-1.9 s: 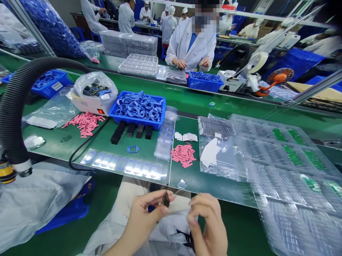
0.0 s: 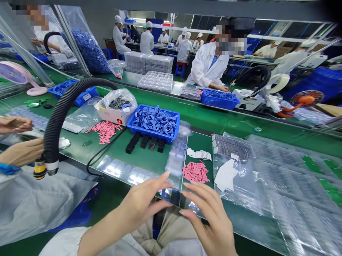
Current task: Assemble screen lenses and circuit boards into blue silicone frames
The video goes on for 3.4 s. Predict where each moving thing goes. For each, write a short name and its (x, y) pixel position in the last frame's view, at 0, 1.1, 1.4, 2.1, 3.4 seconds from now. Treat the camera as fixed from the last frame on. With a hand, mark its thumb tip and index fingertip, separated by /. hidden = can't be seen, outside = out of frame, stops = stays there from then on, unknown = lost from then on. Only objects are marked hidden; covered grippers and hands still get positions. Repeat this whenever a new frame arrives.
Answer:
blue silicone frame: (170, 196) (178, 213) (183, 226) (186, 238) (190, 230)
dark glass LCD screen: (174, 197) (178, 214) (184, 226) (187, 237) (190, 230)
left hand: (166, 201)/(165, 170) (177, 231)/(164, 184) (182, 254)/(162, 183) outside/(176, 202) (183, 237)/(186, 205)
right hand: (187, 209)/(185, 197) (191, 221)/(186, 205) (199, 239)/(191, 217) (205, 253)/(197, 226) (205, 243)/(208, 243)

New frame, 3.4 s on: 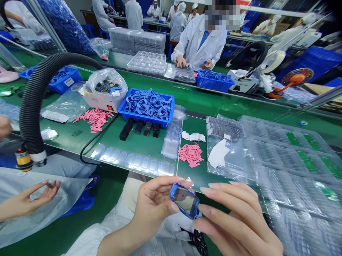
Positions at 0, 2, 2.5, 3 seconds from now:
blue silicone frame: (185, 201) (162, 191) (172, 214) (171, 217)
dark glass LCD screen: (185, 201) (162, 191) (172, 214) (171, 218)
white backing plate: hidden (176, 170) (177, 185) (178, 203)
left hand: (179, 208)/(180, 180) (155, 189)/(169, 178) (167, 214)/(179, 208) (162, 221)/(176, 214)
right hand: (199, 211)/(202, 210) (182, 173)/(174, 157) (182, 205)/(168, 192) (178, 210)/(176, 199)

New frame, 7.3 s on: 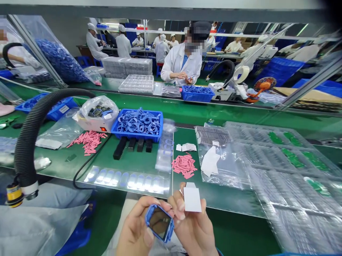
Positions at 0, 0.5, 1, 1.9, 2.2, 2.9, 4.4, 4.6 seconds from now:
blue silicone frame: (122, 227) (164, 221) (159, 215) (161, 227) (154, 227) (156, 219) stops
dark glass LCD screen: (122, 227) (164, 221) hidden hidden hidden hidden hidden hidden
white backing plate: (192, 198) (185, 224) (161, 216) (161, 227) (154, 226) (156, 217) stops
pink connector strip: hidden hidden hidden hidden hidden (193, 174) (162, 225) (164, 225)
right hand: (203, 200)/(184, 202) (188, 243)/(188, 221) (173, 225)/(165, 220) (178, 222)/(172, 201) (194, 178)/(196, 176) (197, 179)/(194, 179) unknown

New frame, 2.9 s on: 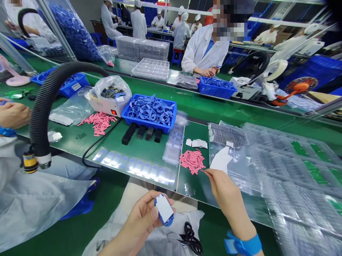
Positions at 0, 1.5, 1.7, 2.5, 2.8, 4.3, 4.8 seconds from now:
blue silicone frame: (164, 210) (166, 210) (167, 209) (166, 209) (165, 209) (152, 186) (156, 187)
pink connector strip: (203, 171) (173, 219) (175, 219) (175, 213) hidden hidden hidden
left hand: (158, 207)/(163, 198) (161, 213)/(165, 198) (162, 215)/(165, 197) (158, 219)/(160, 198) (158, 223)/(171, 216) (151, 181)/(155, 178) unknown

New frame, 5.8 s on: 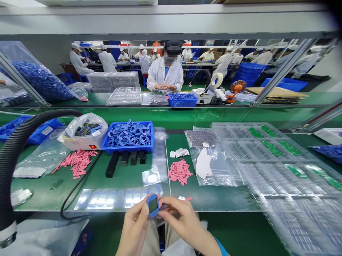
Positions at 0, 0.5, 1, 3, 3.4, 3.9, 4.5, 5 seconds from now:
blue silicone frame: (153, 206) (154, 207) (156, 204) outside outside outside (83, 245) (139, 228)
dark glass LCD screen: (153, 206) (154, 207) (156, 204) outside outside outside (83, 245) (139, 227)
clear lens with blue border: hidden hidden hidden outside (47, 247) outside outside (177, 218)
left hand: (148, 204)/(153, 197) (149, 204)/(153, 196) (150, 202)/(155, 195) outside outside/(36, 252) outside (78, 245)/(83, 233) (132, 226)/(144, 212)
right hand: (162, 209)/(159, 201) (187, 191)/(188, 195) (165, 208)/(160, 199) outside (51, 242)/(43, 253) outside outside/(110, 251) (184, 219)/(165, 218)

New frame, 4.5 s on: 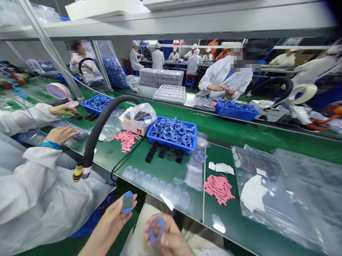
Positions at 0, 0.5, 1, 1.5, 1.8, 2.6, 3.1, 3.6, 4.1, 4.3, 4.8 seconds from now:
blue silicone frame: (127, 203) (199, 220) (194, 210) (190, 206) (190, 209) (196, 211) (199, 203) (203, 221) (197, 219) (202, 219) (201, 223)
dark glass LCD screen: (127, 203) (199, 219) (194, 210) (190, 206) (191, 209) hidden hidden hidden hidden hidden hidden
clear lens with blue border: (157, 229) (240, 234) (246, 223) (249, 234) (202, 216) (199, 211) (200, 206) (203, 223) (197, 221) (203, 222) (202, 226)
left hand: (125, 201)/(128, 193) (193, 214)/(203, 208) (186, 207)/(189, 197) (181, 200)/(186, 193) (185, 206)/(191, 198) (190, 223)/(199, 205) (198, 208)/(200, 206) (199, 228)/(204, 213) (191, 219)/(199, 216) (192, 217)/(203, 221) (195, 224)/(202, 222)
right hand: (163, 240)/(150, 221) (254, 241)/(221, 225) (261, 234)/(229, 208) (249, 242)/(236, 216) (200, 226)/(203, 203) (195, 221)/(199, 200) (200, 214)/(208, 200) (206, 220)/(203, 220) (200, 221)/(196, 217) (194, 226)/(206, 205) (206, 221)/(204, 214)

